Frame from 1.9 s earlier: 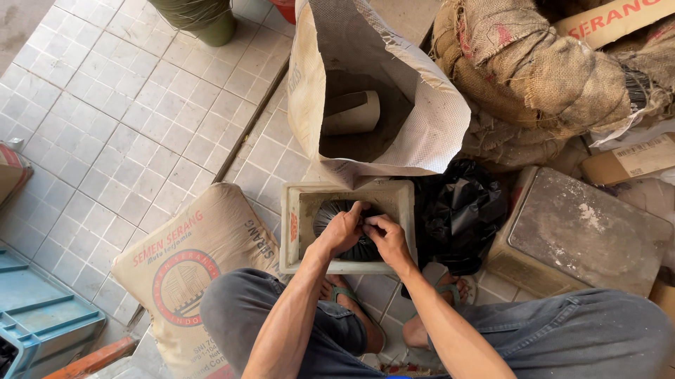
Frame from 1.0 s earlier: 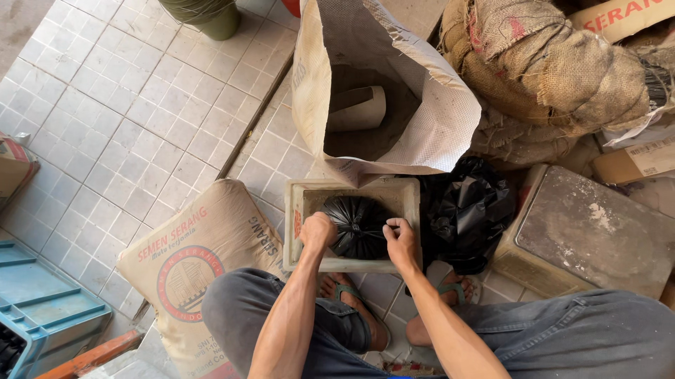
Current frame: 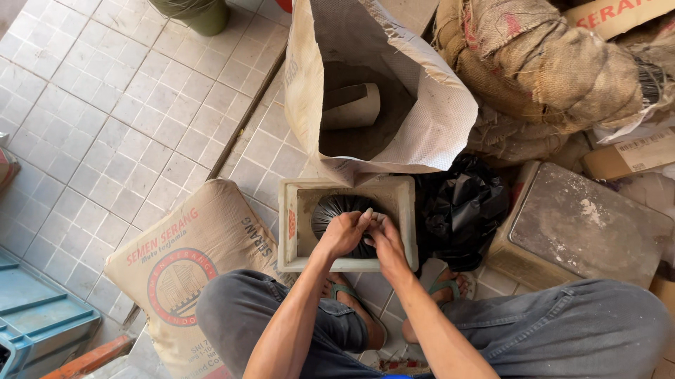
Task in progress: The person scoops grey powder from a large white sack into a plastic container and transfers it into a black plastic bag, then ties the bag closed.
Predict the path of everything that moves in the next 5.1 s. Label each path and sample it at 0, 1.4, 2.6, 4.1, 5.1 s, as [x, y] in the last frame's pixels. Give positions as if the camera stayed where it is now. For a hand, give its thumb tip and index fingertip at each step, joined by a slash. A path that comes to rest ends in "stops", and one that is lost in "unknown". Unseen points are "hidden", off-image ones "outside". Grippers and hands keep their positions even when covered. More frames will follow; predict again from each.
open black plastic bag: hidden hidden hidden [498, 261] [534, 288]
left hand: [375, 217]/[366, 237] [372, 214]/[358, 213] [369, 236]/[352, 229] [479, 256]/[482, 262] [522, 304]/[512, 297]

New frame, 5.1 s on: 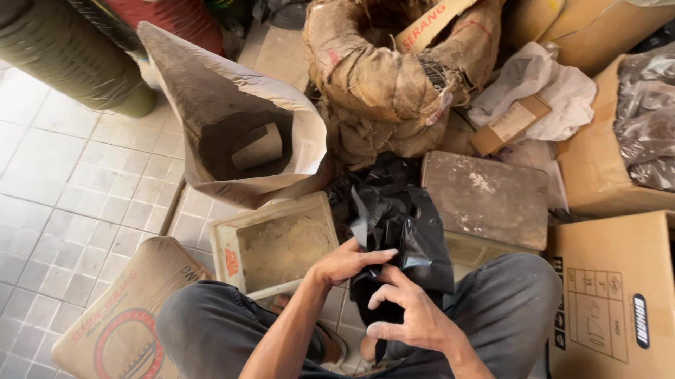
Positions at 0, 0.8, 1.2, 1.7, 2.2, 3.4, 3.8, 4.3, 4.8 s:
open black plastic bag: [401, 247] [359, 265] [362, 272] [350, 252] [332, 262] [288, 251] [287, 254] [288, 254] [297, 235]
left hand: [395, 263]/[394, 262] [324, 248]/[325, 253] [354, 274]/[355, 287] [277, 274]/[274, 279] [311, 278]/[300, 253] [257, 258]/[265, 256] [248, 268]/[254, 253] [282, 266]/[267, 256] [283, 228]/[267, 234]
right hand: [369, 331]/[377, 316] [375, 267]/[381, 275] [349, 283]/[370, 292] [416, 243]/[424, 245] [346, 251]/[356, 258] [300, 283]/[298, 271] [322, 260]/[314, 231] [265, 210]/[264, 204] [258, 143]/[277, 133]

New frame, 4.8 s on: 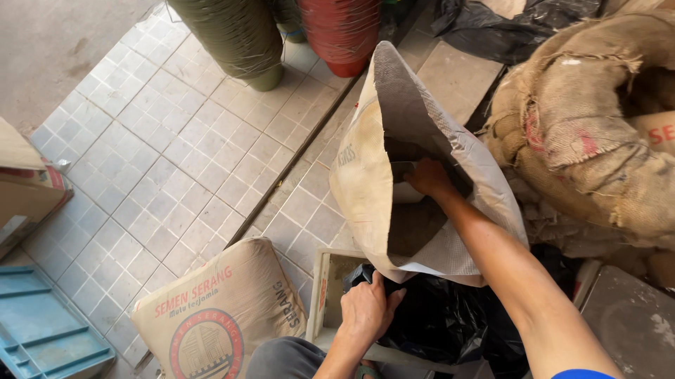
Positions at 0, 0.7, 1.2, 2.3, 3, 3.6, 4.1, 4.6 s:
white plastic scoop: [406, 182] [430, 158] [440, 174] [440, 186] [443, 185] [439, 188] [435, 194] [419, 212]
left hand: [402, 296]/[378, 291] [411, 286]/[390, 298] [403, 288]/[377, 273] [410, 289]/[387, 280] [421, 288]/[398, 293] [419, 295]/[396, 267] [418, 296]/[395, 266] [418, 297]/[391, 275]
right hand: [397, 180]/[418, 173] [434, 179]/[425, 159] [456, 194]/[446, 180] [461, 195]/[454, 194] [461, 209]/[460, 174] [449, 202]/[452, 182] [447, 208]/[450, 180] [430, 218]/[432, 209]

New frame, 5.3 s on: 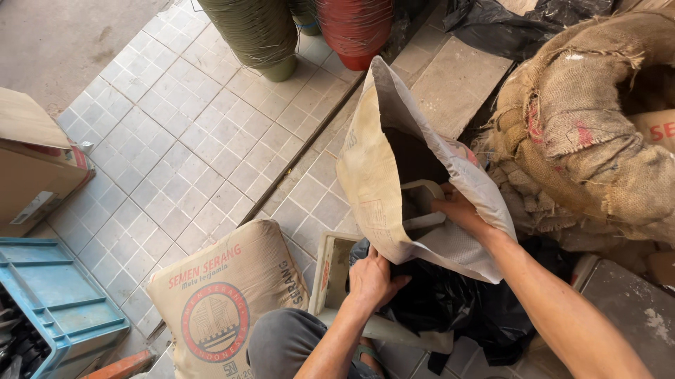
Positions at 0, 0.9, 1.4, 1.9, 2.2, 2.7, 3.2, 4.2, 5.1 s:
open black plastic bag: [417, 295] [417, 297] [394, 301] [405, 283] [388, 298] [406, 293] [409, 291] [403, 288] [405, 293]
white plastic scoop: [422, 205] [509, 246] [457, 311] [398, 289] [430, 283] [521, 318] [438, 160] [411, 190] [425, 218]
left hand: [409, 285]/[388, 256] [410, 289]/[388, 273] [387, 304]/[386, 277] [373, 299]/[372, 276] [370, 299]/[367, 277] [387, 284]/[373, 263] [385, 267]/[363, 247] [383, 261]/[365, 233] [384, 272]/[362, 241]
right hand: [429, 207]/[430, 197] [555, 280]/[560, 267] [487, 339]/[496, 327] [391, 310]/[402, 303] [419, 309]/[430, 302] [555, 358]/[579, 361] [436, 188]/[443, 172] [411, 208]/[414, 193] [432, 224]/[432, 215]

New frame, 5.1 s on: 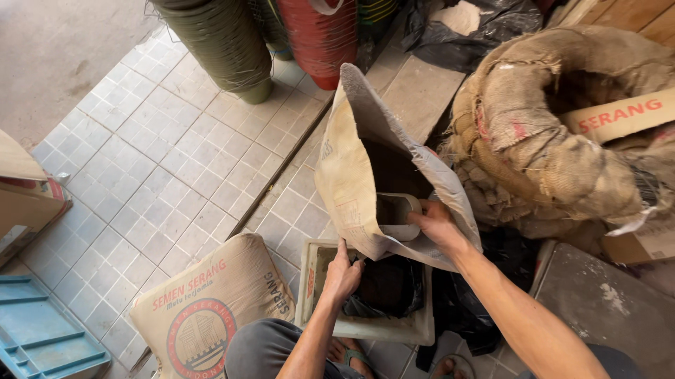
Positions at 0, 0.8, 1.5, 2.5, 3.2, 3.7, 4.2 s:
open black plastic bag: [386, 286] [386, 289] [370, 291] [363, 292] [382, 290] [376, 285] [381, 288]
white plastic scoop: [399, 216] [473, 239] [416, 303] [411, 289] [407, 176] hidden hidden
left hand: [364, 267]/[343, 242] [365, 280]/[354, 257] [360, 278]/[352, 263] [352, 276]/[345, 266] [361, 267]/[349, 249] [360, 259]/[358, 246] [357, 263]/[349, 239]
right hand: [405, 220]/[405, 212] [505, 269]/[507, 255] [438, 323]/[446, 314] [423, 312]/[441, 300] [415, 209]/[419, 193] [396, 171]/[392, 158] [398, 195]/[401, 181]

